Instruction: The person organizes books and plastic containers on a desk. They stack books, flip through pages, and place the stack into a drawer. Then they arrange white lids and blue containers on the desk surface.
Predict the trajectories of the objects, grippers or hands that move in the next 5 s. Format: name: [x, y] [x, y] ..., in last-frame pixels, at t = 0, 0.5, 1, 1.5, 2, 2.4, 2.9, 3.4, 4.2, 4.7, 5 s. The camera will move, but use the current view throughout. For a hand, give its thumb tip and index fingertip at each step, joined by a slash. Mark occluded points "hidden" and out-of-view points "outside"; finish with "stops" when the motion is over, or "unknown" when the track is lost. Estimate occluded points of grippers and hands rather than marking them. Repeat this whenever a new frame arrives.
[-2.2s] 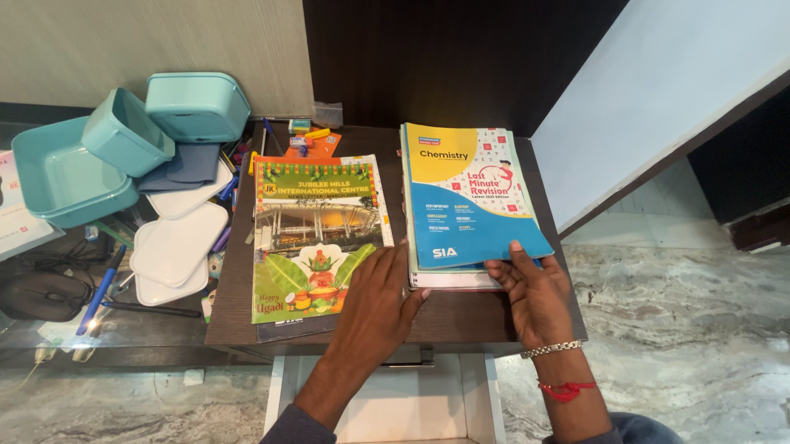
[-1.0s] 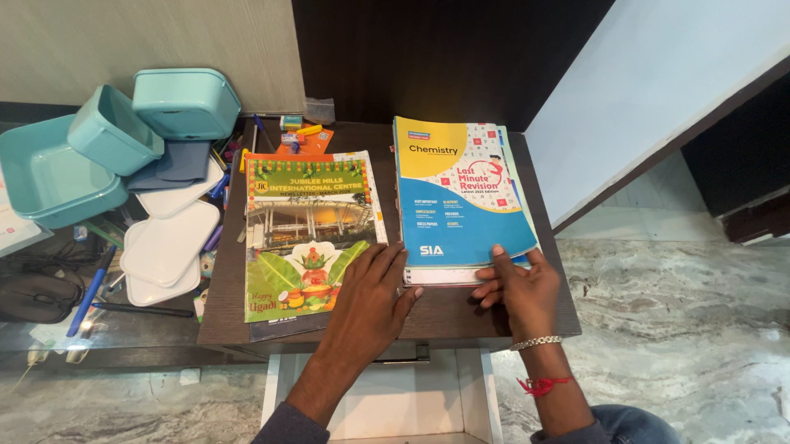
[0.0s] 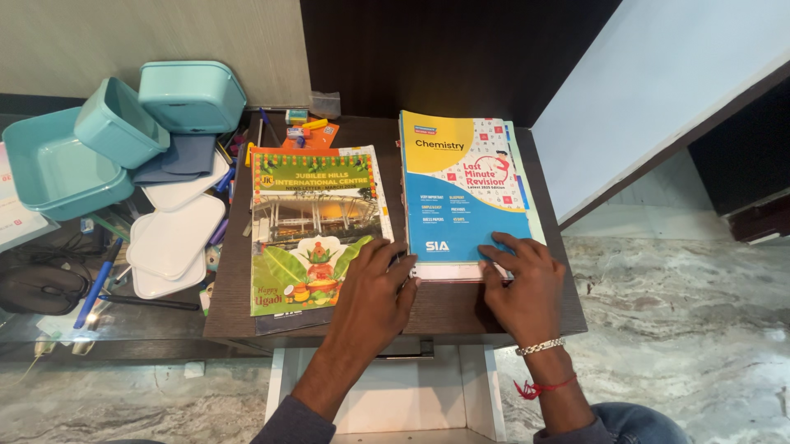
orange and navy Physics book: [383, 210] [383, 210] [386, 238] [352, 281] [421, 202] [461, 191] [500, 181] [476, 194] [473, 191] stops
green Jubilee Hills newsletter: [317, 229] [317, 229] [324, 224] [305, 191] [345, 187] [374, 195] [307, 215] [313, 223] stops
left hand: [414, 282]/[413, 260] [308, 236]/[291, 231] [288, 239]/[258, 224] [265, 219]/[246, 203] [305, 220]/[296, 208] [328, 221]/[313, 204] [264, 222]/[251, 206] [298, 234]/[260, 189] [426, 287]/[420, 249] [425, 284]/[415, 243] [425, 284]/[414, 242]
right hand: [484, 265]/[482, 250] [397, 296]/[405, 276] [390, 308]/[403, 278] [404, 289]/[421, 256] [436, 269]/[417, 255] [468, 256]/[451, 254] [538, 237]/[525, 236] [519, 239]/[506, 245] [524, 245]/[540, 235] [518, 248]/[543, 232] [516, 263]/[546, 236]

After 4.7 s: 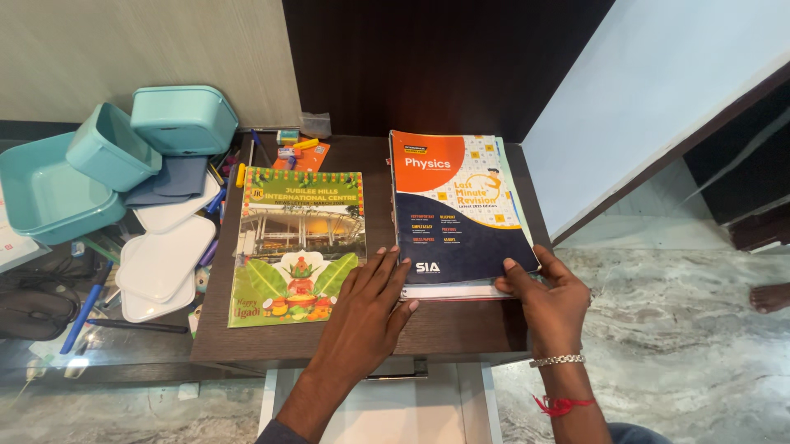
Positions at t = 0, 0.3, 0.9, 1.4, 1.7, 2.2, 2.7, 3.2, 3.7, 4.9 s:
green Jubilee Hills newsletter: [300, 245] [300, 245] [300, 245] [300, 245] [300, 245] [300, 245] [300, 245] [300, 245] [308, 235] [449, 221]
left hand: [415, 303]/[405, 261] [415, 303]/[404, 260] [415, 305]/[396, 252] [415, 305]/[403, 262] [414, 305]/[404, 260] [414, 305]/[399, 257] [414, 309]/[396, 249] [281, 256]/[226, 240] [272, 239]/[248, 241] [419, 300]/[395, 251]
right hand: [509, 264]/[534, 247] [507, 279]/[537, 251] [489, 283]/[493, 262] [470, 287]/[467, 274] [472, 282]/[463, 268] [476, 283]/[473, 273] [469, 278]/[477, 273] [430, 299]/[432, 294] [425, 297]/[428, 292] [497, 263]/[495, 251]

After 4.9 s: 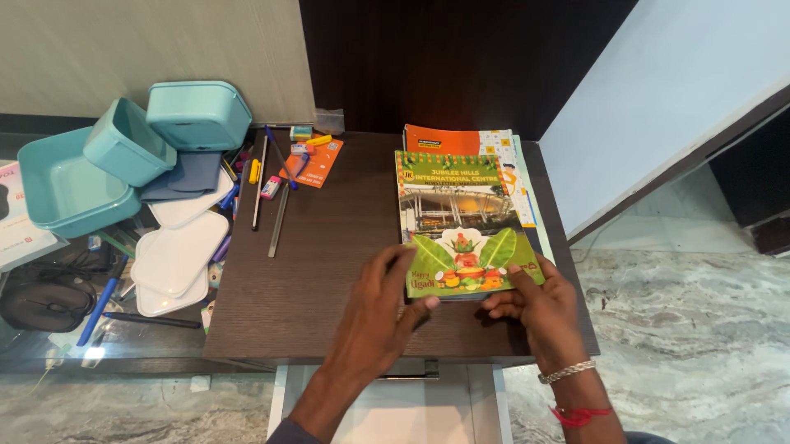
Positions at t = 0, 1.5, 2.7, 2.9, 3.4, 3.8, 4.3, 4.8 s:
orange and navy Physics book: [463, 143] [463, 143] [463, 143] [463, 143] [463, 143] [475, 270] [471, 283] [452, 324]
green Jubilee Hills newsletter: [464, 222] [473, 205] [472, 190] [471, 192] [471, 192] [469, 192] [465, 201] [446, 233]
stack of books and notebooks: [474, 216] [474, 216] [474, 216] [474, 216] [474, 216] [477, 214] [471, 224] [452, 257]
left hand: [434, 301]/[410, 251] [439, 317]/[425, 266] [440, 316]/[422, 260] [440, 317]/[421, 260] [443, 316]/[420, 255] [453, 305]/[417, 245] [403, 271]/[383, 260] [399, 290]/[388, 303]
right hand: [513, 266]/[511, 253] [475, 295]/[479, 276] [452, 292]/[474, 261] [468, 282]/[488, 256] [510, 273]/[529, 250] [537, 264]/[564, 256] [549, 266]/[558, 267] [525, 274]/[537, 291]

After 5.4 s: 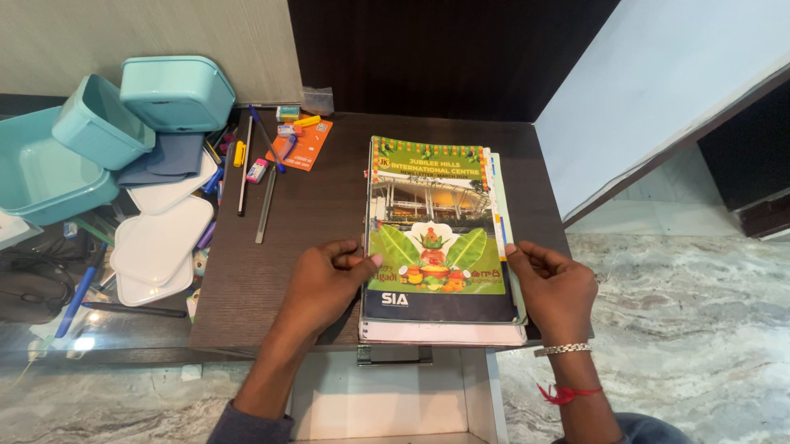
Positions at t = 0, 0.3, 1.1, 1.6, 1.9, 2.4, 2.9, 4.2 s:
orange and navy Physics book: [439, 307] [445, 310] [453, 317] [439, 339] [432, 348] [440, 310] [430, 278] [435, 201]
green Jubilee Hills newsletter: [433, 212] [436, 215] [439, 220] [420, 236] [422, 232] [467, 196] [456, 206] [441, 250]
stack of books and notebooks: [439, 238] [444, 240] [447, 247] [427, 267] [428, 264] [466, 205] [468, 183] [470, 202]
left hand: [379, 258]/[361, 244] [377, 272]/[366, 256] [392, 260]/[386, 274] [388, 250]/[376, 249] [394, 274]/[386, 230] [400, 253]/[381, 193] [389, 243]/[360, 197] [402, 270]/[399, 243]
right hand: [510, 248]/[522, 246] [517, 247]/[524, 245] [518, 244]/[524, 245] [511, 243]/[510, 257] [490, 253]/[503, 245] [509, 241]/[534, 214] [492, 246]/[523, 223] [453, 271]/[471, 246]

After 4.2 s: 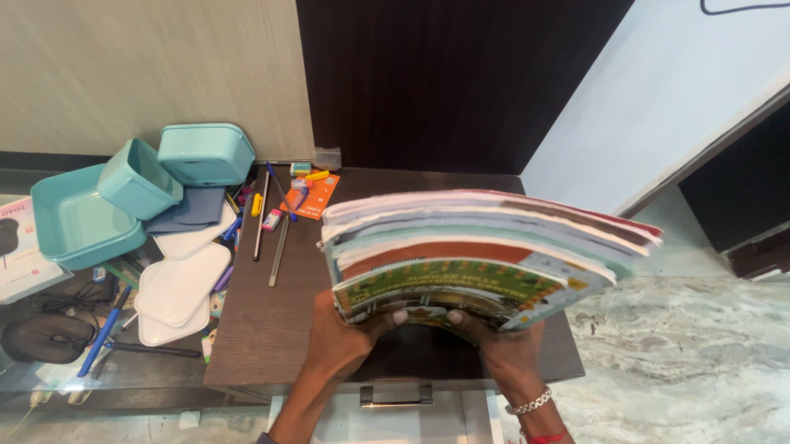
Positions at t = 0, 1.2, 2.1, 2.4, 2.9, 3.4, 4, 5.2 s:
orange and navy Physics book: [432, 253] [438, 227] [426, 169] [415, 219] [307, 377] outside hidden hidden
green Jubilee Hills newsletter: [438, 296] [441, 284] [432, 298] [421, 353] outside outside outside outside
stack of books and notebooks: [463, 253] [462, 245] [438, 276] [425, 337] outside outside outside outside
left hand: [403, 315]/[400, 290] [404, 317]/[399, 292] [396, 356]/[402, 311] [382, 400]/[391, 364] outside outside outside [356, 414]/[338, 392]
right hand: [450, 316]/[465, 293] [442, 316]/[455, 296] [488, 333]/[478, 319] [483, 380]/[472, 372] outside/[455, 430] outside outside [409, 425]/[422, 424]

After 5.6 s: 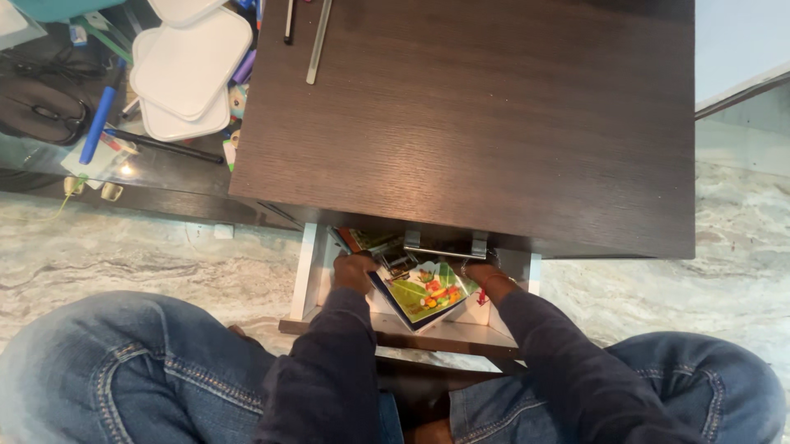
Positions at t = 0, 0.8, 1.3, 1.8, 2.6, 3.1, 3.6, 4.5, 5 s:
orange and navy Physics book: hidden [341, 262] [341, 266] [342, 291] [336, 289] [334, 285] [333, 283] [336, 290] [325, 264]
green Jubilee Hills newsletter: [407, 279] [399, 269] [400, 272] [402, 273] [399, 273] [399, 273] [398, 275] [400, 275] [386, 258]
stack of books and notebooks: [405, 282] [392, 270] [393, 273] [397, 274] [394, 274] [394, 275] [393, 276] [397, 276] [382, 259]
left hand: [382, 261]/[380, 254] [384, 285]/[380, 272] [391, 276]/[378, 269] [391, 264]/[367, 261] [392, 261]/[361, 260] [381, 263]/[363, 243] [386, 246]/[361, 241] [396, 248]/[350, 253] [394, 302]/[395, 297]
right hand: [436, 261]/[447, 265] [452, 224]/[446, 212] [448, 224]/[445, 209] [430, 232]/[435, 220] [487, 231]/[468, 219] [487, 222]/[462, 213] [464, 238]/[457, 251] [449, 252]/[446, 254] [426, 255]/[430, 260]

